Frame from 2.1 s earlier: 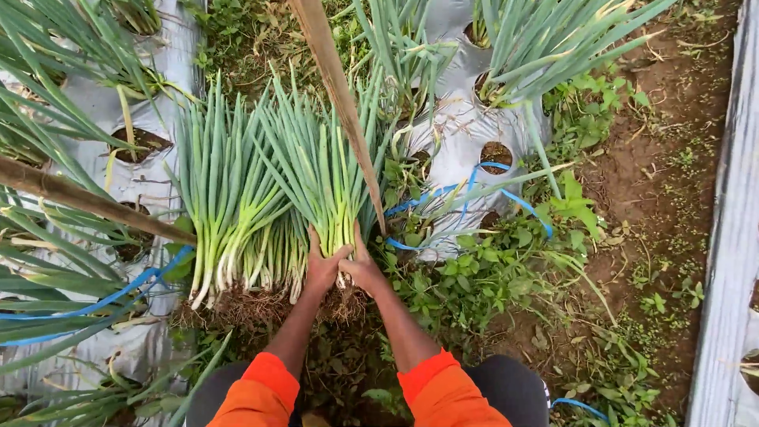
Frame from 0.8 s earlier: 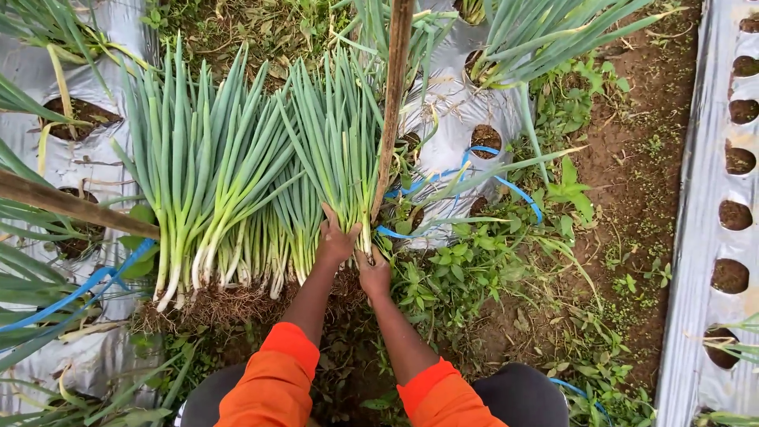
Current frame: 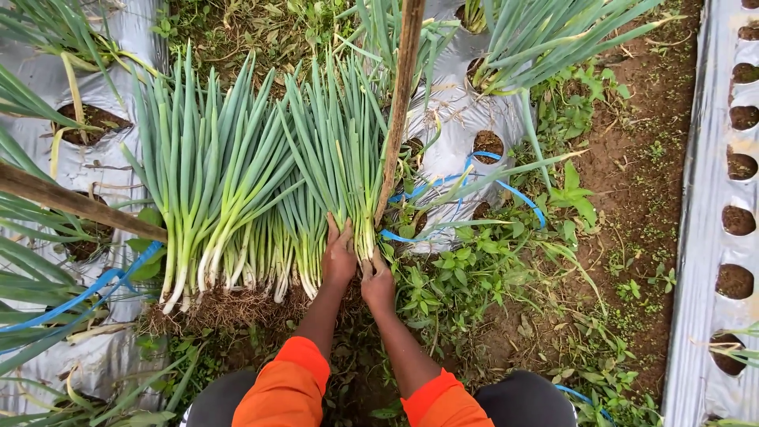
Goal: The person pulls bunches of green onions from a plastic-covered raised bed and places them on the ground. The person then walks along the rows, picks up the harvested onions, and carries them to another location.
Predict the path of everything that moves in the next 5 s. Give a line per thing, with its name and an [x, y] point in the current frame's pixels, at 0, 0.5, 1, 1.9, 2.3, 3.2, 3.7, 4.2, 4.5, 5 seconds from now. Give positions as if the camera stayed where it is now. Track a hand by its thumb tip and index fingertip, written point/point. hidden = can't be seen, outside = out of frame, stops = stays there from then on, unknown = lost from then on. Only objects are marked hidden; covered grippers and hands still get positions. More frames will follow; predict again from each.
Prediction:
left hand: [351, 247]/[351, 222] [362, 237]/[347, 210] [378, 244]/[347, 211] [361, 393]/[342, 365] outside unknown
right hand: [366, 265]/[379, 250] [367, 271]/[379, 252] [363, 284]/[376, 255] [370, 376]/[358, 368] outside unknown

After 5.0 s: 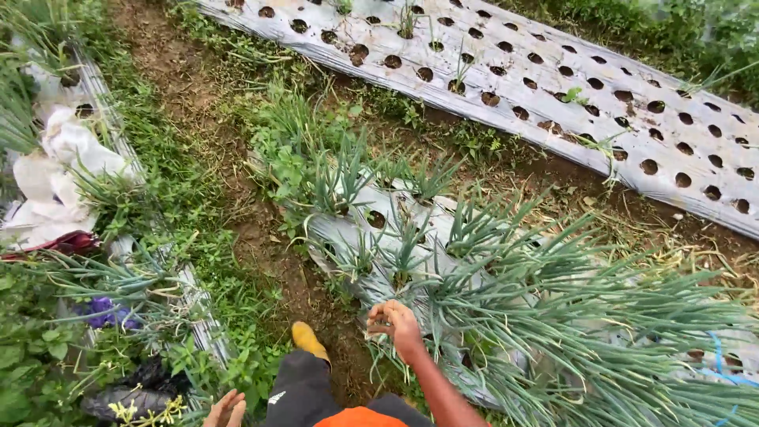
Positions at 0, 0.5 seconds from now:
left hand: [246, 396]/[235, 386] [210, 228]/[211, 217]
right hand: [385, 305]/[379, 315] [333, 232]/[321, 235]

